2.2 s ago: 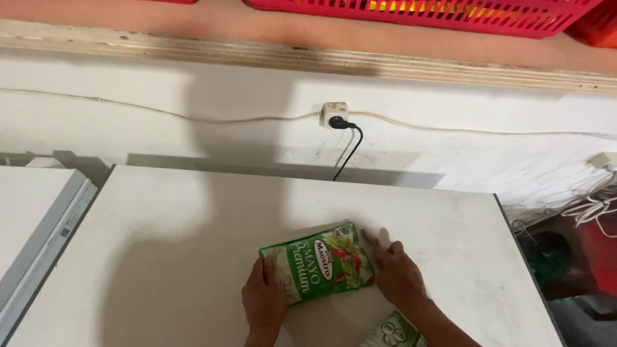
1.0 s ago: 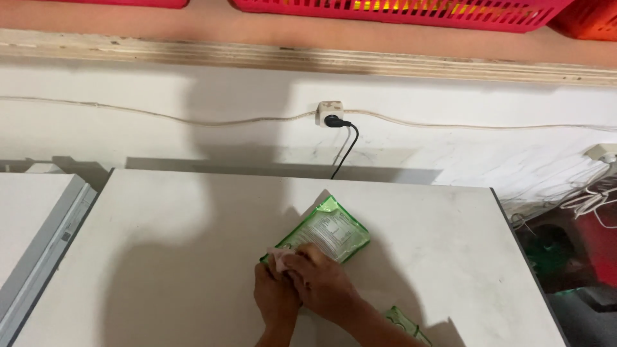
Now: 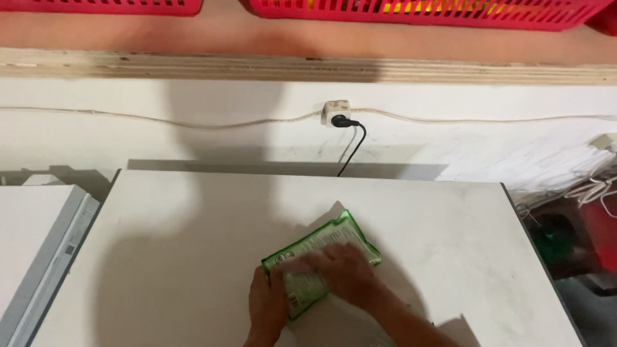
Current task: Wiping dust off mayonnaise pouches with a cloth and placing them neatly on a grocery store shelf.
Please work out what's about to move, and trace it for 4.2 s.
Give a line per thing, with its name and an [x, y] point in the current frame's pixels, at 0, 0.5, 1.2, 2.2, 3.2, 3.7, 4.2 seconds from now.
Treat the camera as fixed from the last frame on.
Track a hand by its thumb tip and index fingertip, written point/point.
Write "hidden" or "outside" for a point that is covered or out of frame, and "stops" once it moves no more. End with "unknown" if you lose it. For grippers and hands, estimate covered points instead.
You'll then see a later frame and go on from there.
green Maestro mayonnaise pouch: [319, 260] [326, 251] [370, 314] outside hidden hidden hidden
small pink cloth: [297, 265] [389, 248] hidden hidden hidden hidden hidden
left hand: [280, 270]/[280, 273] [329, 292]/[319, 236] [372, 344]/[373, 308] unknown
right hand: [322, 256]/[316, 250] [386, 271]/[388, 256] [408, 245]/[383, 231] outside unknown

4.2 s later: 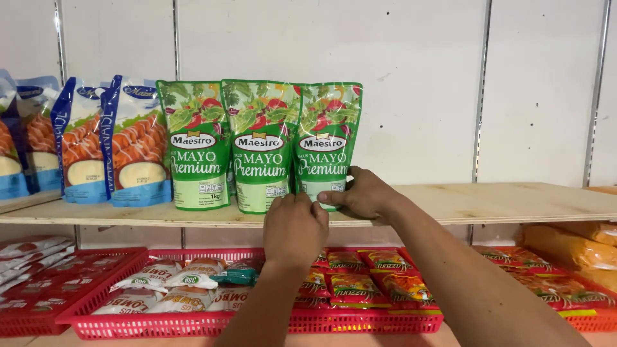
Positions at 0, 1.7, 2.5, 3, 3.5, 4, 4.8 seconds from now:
right hand: [321, 197]/[334, 180] outside outside outside outside outside outside

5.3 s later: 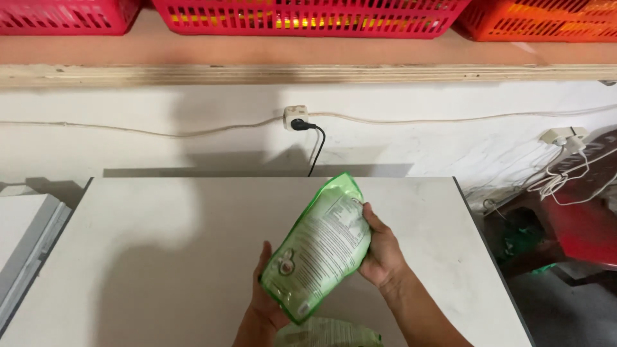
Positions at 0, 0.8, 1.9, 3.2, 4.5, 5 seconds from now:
green Maestro mayonnaise pouch: [316, 249] [327, 275] [280, 268] [297, 232] [362, 239] [428, 184]
small pink cloth: hidden [336, 242] [332, 302] [332, 302] [332, 302] hidden
left hand: [261, 239]/[311, 240] [301, 254]/[335, 260] [256, 245]/[285, 240] [287, 220]/[303, 212] [359, 218]/[371, 223] [415, 186]/[410, 158]
right hand: [367, 203]/[344, 206] [330, 274]/[316, 270] [311, 297]/[316, 245] [364, 250]/[359, 248] [402, 289]/[389, 288] unknown

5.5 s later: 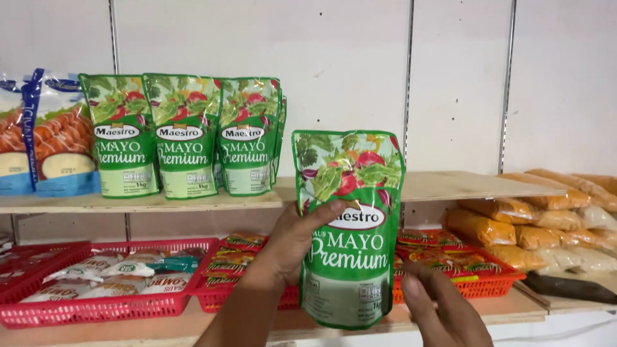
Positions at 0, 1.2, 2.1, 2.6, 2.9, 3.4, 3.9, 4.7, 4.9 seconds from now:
green Maestro mayonnaise pouch: [347, 229] [318, 133] [299, 133] [296, 133] [297, 134] [298, 134] [298, 134] hidden hidden
left hand: [341, 206]/[350, 200] [308, 191]/[300, 187] [306, 194]/[297, 203] [308, 195]/[298, 200] [308, 194]/[298, 198] [303, 190]/[297, 195] [306, 213]/[304, 203] outside outside

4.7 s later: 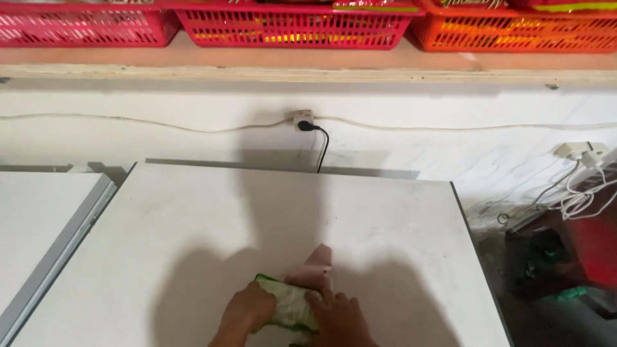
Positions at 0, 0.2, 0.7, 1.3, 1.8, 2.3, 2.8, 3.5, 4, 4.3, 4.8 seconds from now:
green Maestro mayonnaise pouch: [289, 305] [308, 303] [281, 285] [312, 254] [301, 255] [305, 258] [305, 261] [303, 258] [301, 260] [303, 257] [312, 264]
small pink cloth: [314, 270] [314, 270] [314, 275] [278, 253] [332, 229] [333, 203] [329, 208] [348, 224] [340, 226] [356, 236] [270, 267]
left hand: [268, 300]/[256, 295] [262, 252]/[266, 257] [276, 272]/[278, 281] [282, 262]/[281, 276] [269, 257]/[275, 268] [265, 258]/[270, 268] [262, 261]/[270, 275] [262, 256]/[273, 267] [266, 262]/[273, 276] [289, 303]/[277, 286] [271, 263]/[274, 274]
right hand: [308, 328]/[309, 291] [316, 301]/[315, 296] [321, 289]/[323, 258] [297, 269]/[296, 239] [337, 243]/[332, 226] [326, 232]/[315, 220] [335, 230]/[326, 215] [353, 253]/[343, 240] [344, 246]/[339, 224] [358, 241]/[358, 234] [292, 268]/[283, 248]

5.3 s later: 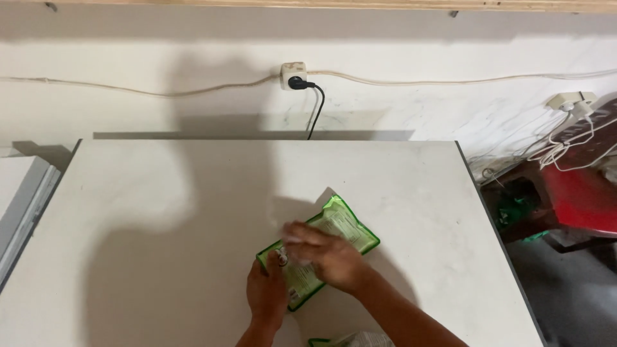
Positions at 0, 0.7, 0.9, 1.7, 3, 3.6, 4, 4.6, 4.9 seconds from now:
green Maestro mayonnaise pouch: [317, 253] [316, 254] [313, 259] [301, 247] [344, 223] [358, 213] [383, 222] [421, 218] [484, 152]
small pink cloth: [295, 248] [360, 191] [347, 208] [465, 252] [465, 252] [465, 252] hidden hidden hidden
left hand: [271, 253]/[279, 264] [269, 255]/[279, 262] [270, 255]/[275, 264] [296, 234]/[301, 234] [311, 207]/[344, 191] [329, 202]/[365, 185] [358, 193]/[385, 197] [439, 199]/[424, 193] [533, 133]/[508, 103]
right hand: [320, 241]/[305, 248] [351, 203]/[341, 186] [352, 219]/[342, 201] [380, 273]/[388, 236] [357, 257]/[350, 230] [371, 265]/[361, 232] [415, 259]/[403, 226] [431, 236]/[416, 223] [485, 184]/[471, 154]

